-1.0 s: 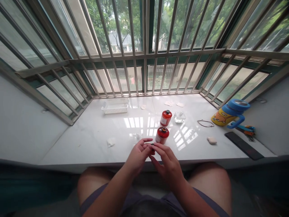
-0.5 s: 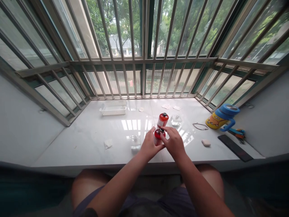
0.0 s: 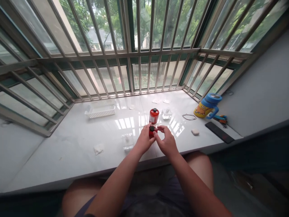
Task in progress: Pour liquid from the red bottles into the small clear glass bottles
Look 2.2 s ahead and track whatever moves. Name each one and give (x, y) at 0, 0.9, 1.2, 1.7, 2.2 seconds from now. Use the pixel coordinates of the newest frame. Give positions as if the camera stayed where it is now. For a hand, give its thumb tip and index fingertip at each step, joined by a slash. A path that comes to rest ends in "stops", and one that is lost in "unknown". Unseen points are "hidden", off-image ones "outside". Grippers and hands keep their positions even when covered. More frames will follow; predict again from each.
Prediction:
red bottle with white label: (153, 133) (153, 132) (153, 134) (173, 128) (174, 126)
black bottle cap: (152, 128) (153, 128) (153, 130) (176, 122) (177, 120)
small clear glass bottle: (128, 142) (128, 142) (128, 142) (137, 138) (159, 130)
left hand: (157, 136)/(153, 123) (156, 135)/(152, 122) (146, 150)/(142, 136) (140, 139)/(133, 131) (164, 134)/(154, 124)
right hand: (156, 132)/(158, 126) (150, 133)/(153, 124) (150, 132)/(150, 128) (172, 122)/(174, 120) (173, 121)/(176, 119)

